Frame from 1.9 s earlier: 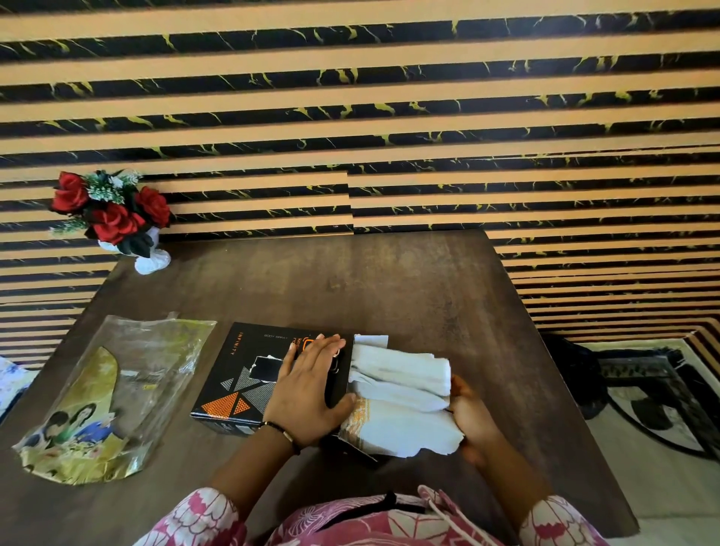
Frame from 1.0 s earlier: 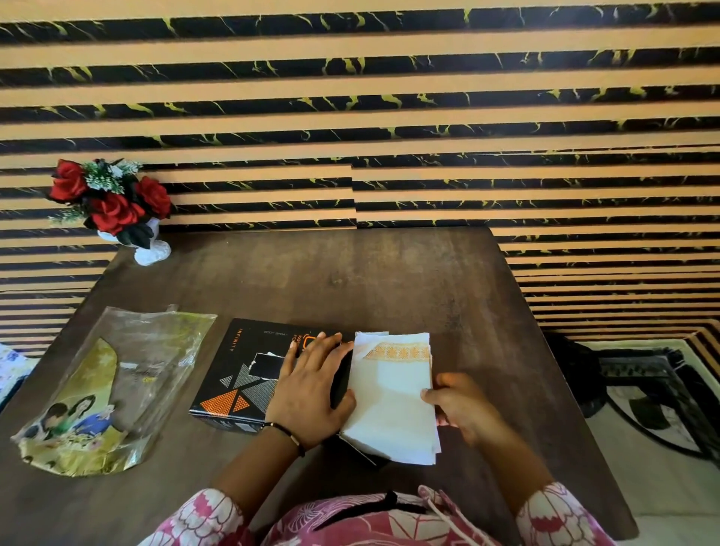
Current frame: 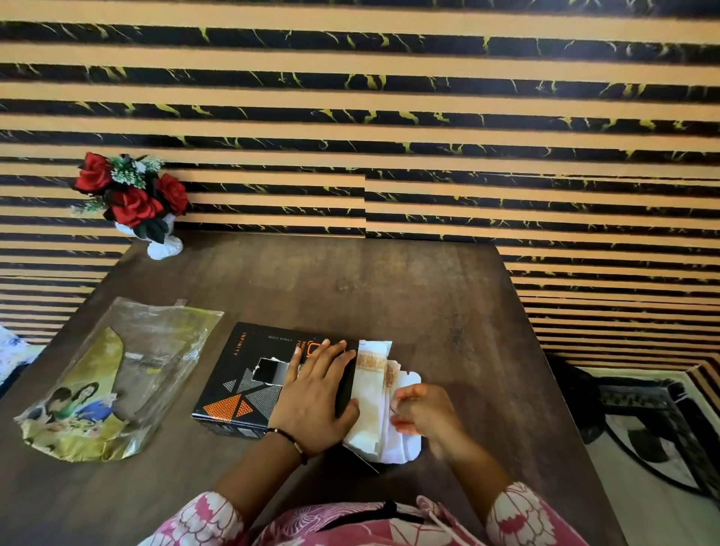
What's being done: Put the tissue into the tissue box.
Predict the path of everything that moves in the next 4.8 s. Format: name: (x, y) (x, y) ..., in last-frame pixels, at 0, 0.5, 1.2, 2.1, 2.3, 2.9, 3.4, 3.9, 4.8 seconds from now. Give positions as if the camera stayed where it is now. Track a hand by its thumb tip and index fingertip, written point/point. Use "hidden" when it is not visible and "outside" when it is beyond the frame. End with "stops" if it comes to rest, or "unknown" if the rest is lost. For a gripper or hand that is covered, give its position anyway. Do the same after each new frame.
stack of white tissues with orange border: (374, 400) (370, 401) (365, 401) (426, 332) (430, 341) (439, 365) (436, 372) (438, 384) (432, 403)
left hand: (357, 397)/(352, 345) (356, 401)/(352, 350) (341, 387)/(351, 348) (333, 317)/(352, 314) unknown
right hand: (398, 409)/(392, 401) (370, 392)/(374, 397) (341, 390)/(348, 382) (439, 318)/(427, 296) unknown

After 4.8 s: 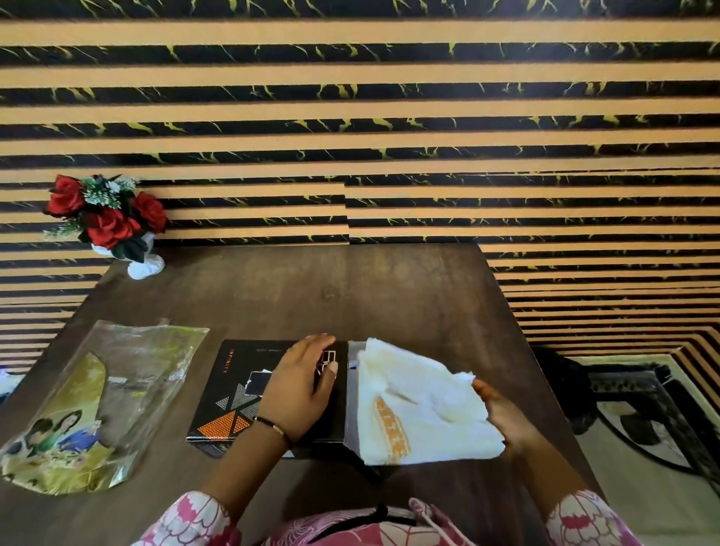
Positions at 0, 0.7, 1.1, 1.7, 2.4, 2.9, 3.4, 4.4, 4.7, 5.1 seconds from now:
stack of white tissues with orange border: (422, 405) (394, 380) (397, 400) (402, 398) (400, 404) (388, 415) (383, 413) hidden hidden hidden
black and orange tissue box: (274, 395) (272, 396) (272, 401) (273, 403) (273, 404) (266, 410) (264, 413) (278, 420) stops
left hand: (336, 361)/(332, 336) (330, 389)/(335, 343) (347, 366)/(342, 362) (350, 395)/(343, 348) (356, 383)/(343, 354) (325, 375)/(321, 341) (323, 376)/(319, 340) (333, 374)/(326, 344) (334, 373)/(328, 343) (341, 383)/(363, 351)
right hand: (457, 383)/(445, 390) (414, 350)/(407, 360) (419, 360)/(413, 365) (419, 393)/(410, 373) (418, 389)/(412, 368) (402, 423)/(401, 383) (395, 386)/(395, 389) (356, 415)/(333, 407) (384, 395)/(374, 376) (393, 413)/(365, 394)

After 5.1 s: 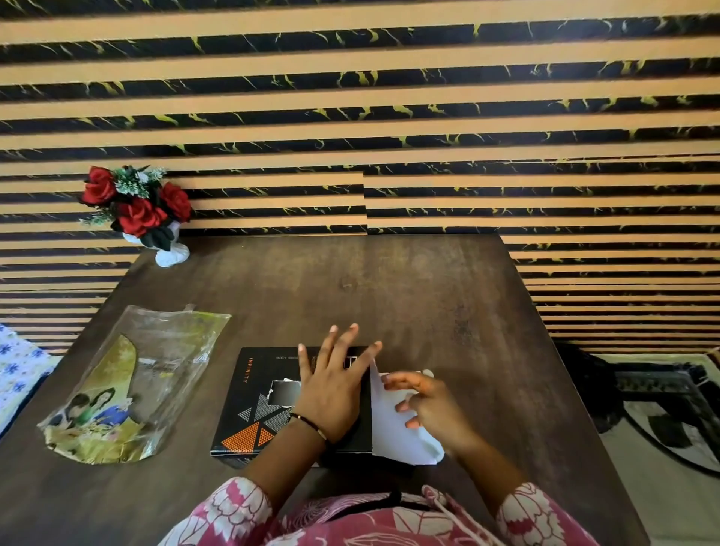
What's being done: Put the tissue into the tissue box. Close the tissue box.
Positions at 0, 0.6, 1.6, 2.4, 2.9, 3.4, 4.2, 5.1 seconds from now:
black and orange tissue box: (296, 404) (296, 405) (296, 405) (298, 404) (297, 404) (303, 393) (313, 243) (319, 239)
left hand: (357, 370)/(379, 339) (375, 385)/(377, 379) (384, 409)/(387, 361) (369, 369)/(367, 333) (366, 363)/(368, 335) (294, 383)/(281, 356) (312, 232)/(302, 212) (255, 340)/(245, 323)
right hand: (409, 401)/(381, 381) (387, 461)/(381, 384) (429, 386)/(435, 364) (373, 393)/(364, 383) (371, 402)/(362, 375) (317, 396)/(334, 365) (323, 235)/(333, 216) (289, 330)/(299, 352)

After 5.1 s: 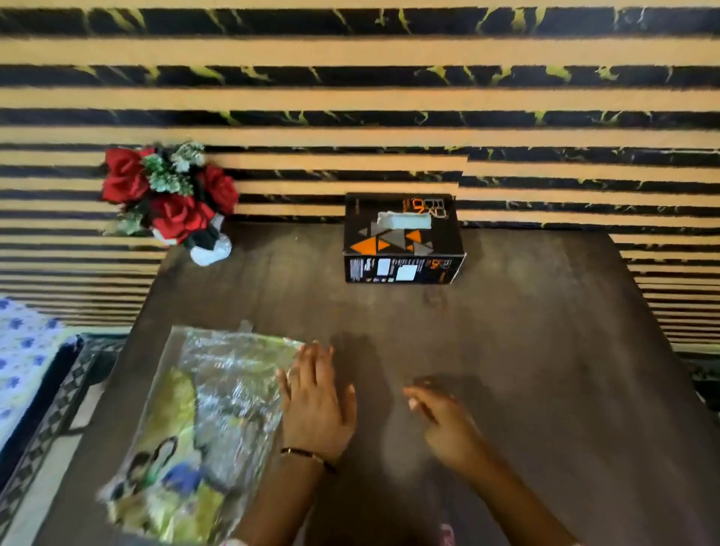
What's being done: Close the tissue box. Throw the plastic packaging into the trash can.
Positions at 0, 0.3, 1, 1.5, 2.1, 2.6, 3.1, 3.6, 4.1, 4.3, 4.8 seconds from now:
clear and gold plastic packaging: (206, 433) (211, 420) (346, 408) (390, 402) (454, 426) (461, 459) (387, 533) outside outside outside outside
left hand: (350, 390)/(328, 358) (318, 437)/(270, 401) (320, 433)/(283, 404) (421, 505)/(386, 432) (478, 532)/(494, 522) outside/(479, 499) outside outside outside outside unknown
right hand: (402, 389)/(396, 396) (393, 462)/(401, 440) (439, 466)/(429, 454) (427, 488)/(408, 466) outside/(506, 473) outside/(503, 537) outside outside outside outside unknown

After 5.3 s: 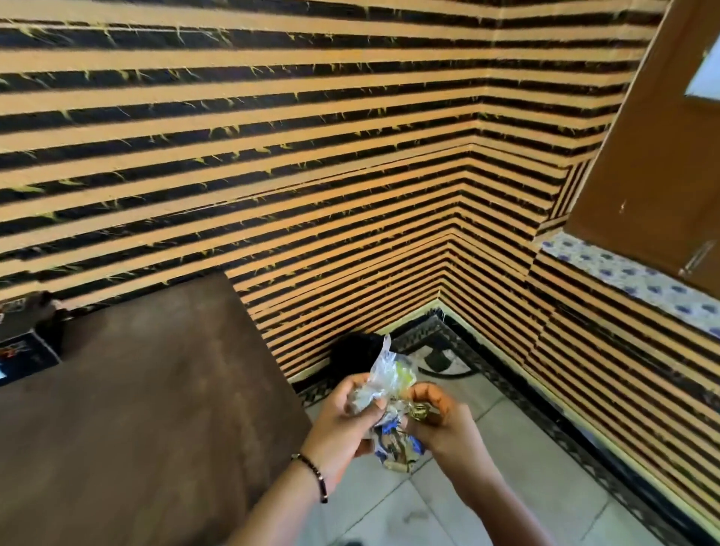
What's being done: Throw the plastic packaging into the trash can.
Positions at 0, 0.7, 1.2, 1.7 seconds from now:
clear and gold plastic packaging: (393, 408) (421, 291) (417, 282) (387, 303)
left hand: (389, 404)/(385, 384) (417, 283)/(412, 277) (419, 275)/(404, 277) (364, 313)/(359, 321)
right hand: (403, 426)/(399, 405) (429, 297)/(428, 290) (421, 287)/(405, 272) (393, 301)/(388, 297)

